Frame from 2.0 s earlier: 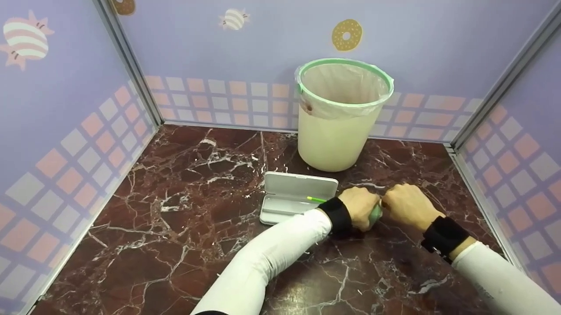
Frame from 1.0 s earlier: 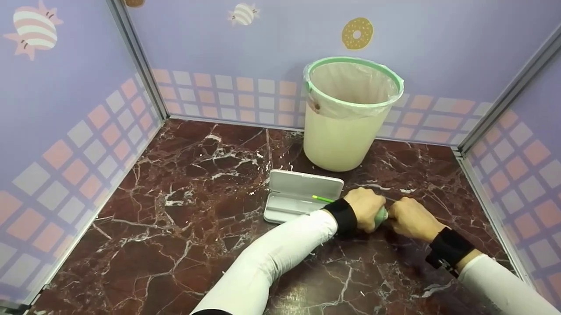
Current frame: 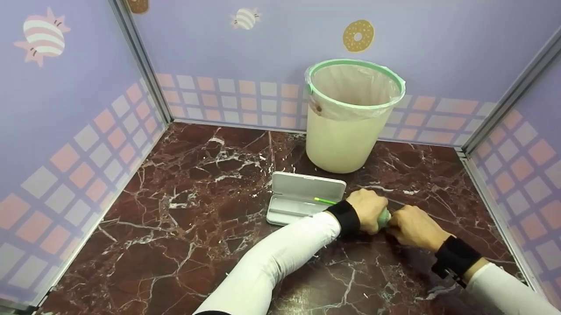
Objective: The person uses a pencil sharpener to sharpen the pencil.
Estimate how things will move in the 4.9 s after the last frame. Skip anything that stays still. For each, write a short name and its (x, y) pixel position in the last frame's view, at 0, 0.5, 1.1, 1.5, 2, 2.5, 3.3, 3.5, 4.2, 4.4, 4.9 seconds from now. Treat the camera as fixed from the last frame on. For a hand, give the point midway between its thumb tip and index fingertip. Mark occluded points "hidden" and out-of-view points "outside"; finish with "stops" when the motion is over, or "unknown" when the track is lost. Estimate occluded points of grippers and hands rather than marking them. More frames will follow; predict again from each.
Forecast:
right hand: (392, 228) (391, 233) (394, 234) (401, 225) (402, 214) (400, 206) (397, 207) (394, 210) (392, 217) (391, 222) (391, 231)

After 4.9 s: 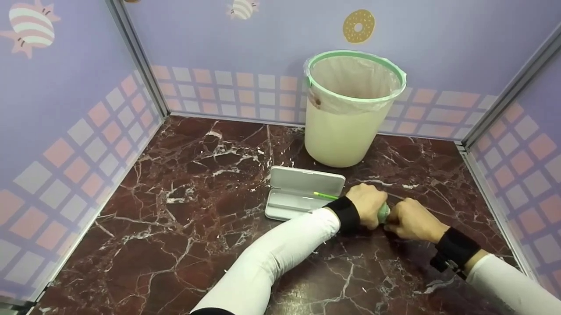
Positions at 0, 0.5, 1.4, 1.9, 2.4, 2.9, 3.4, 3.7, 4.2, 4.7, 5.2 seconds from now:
right hand: (390, 225) (390, 228) (398, 219) (395, 205) (393, 202) (393, 201) (393, 212) (391, 218) (391, 225) stops

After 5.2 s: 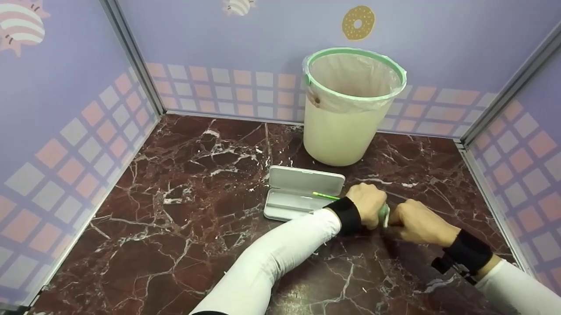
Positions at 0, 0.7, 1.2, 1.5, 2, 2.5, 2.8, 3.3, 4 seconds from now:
right hand: (390, 229) (402, 212) (393, 199) (387, 200) (387, 209) (387, 223) (388, 227) (392, 228) (397, 214)

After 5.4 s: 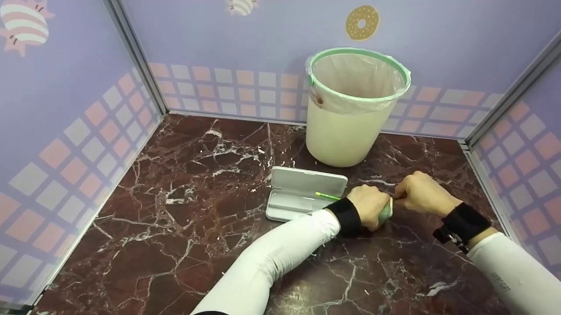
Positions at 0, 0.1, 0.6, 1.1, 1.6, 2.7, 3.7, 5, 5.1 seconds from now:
green pencil: (330, 197) (331, 197) (331, 198) (331, 198) (330, 198) (330, 197) (331, 197) (342, 203) (341, 203)
green and white crank pencil sharpener: (384, 211) (384, 211) (384, 212) (384, 212) (384, 213) (384, 211) (383, 212) (365, 207) (365, 207)
left hand: (372, 213) (372, 213) (371, 212) (371, 212) (371, 212) (370, 212) (373, 211) (338, 200) (337, 200)
right hand: (393, 201) (392, 202) (391, 216) (386, 225) (388, 229) (394, 204) (393, 219) (354, 208) (355, 208)

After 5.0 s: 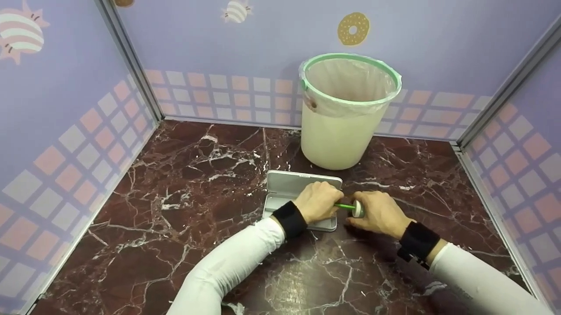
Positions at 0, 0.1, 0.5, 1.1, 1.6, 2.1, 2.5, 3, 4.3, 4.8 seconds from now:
left hand: (333, 203) (332, 203) (330, 202) (327, 204) (326, 205) (324, 203) stops

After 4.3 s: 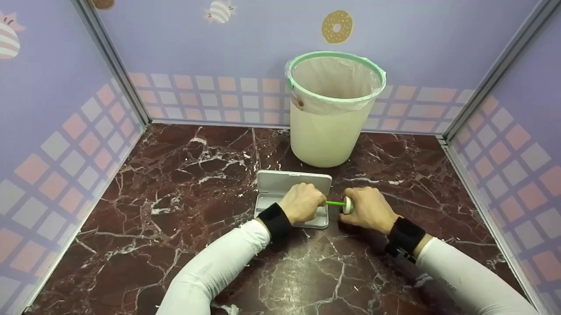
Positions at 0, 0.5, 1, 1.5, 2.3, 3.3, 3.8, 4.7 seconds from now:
green pencil: (327, 203) (326, 203) (325, 203) (324, 202) (318, 202) (302, 197) (301, 196) (293, 194)
left hand: (313, 203) (312, 202) (309, 203) (308, 202) (303, 201) (290, 199) (290, 198) (284, 196)

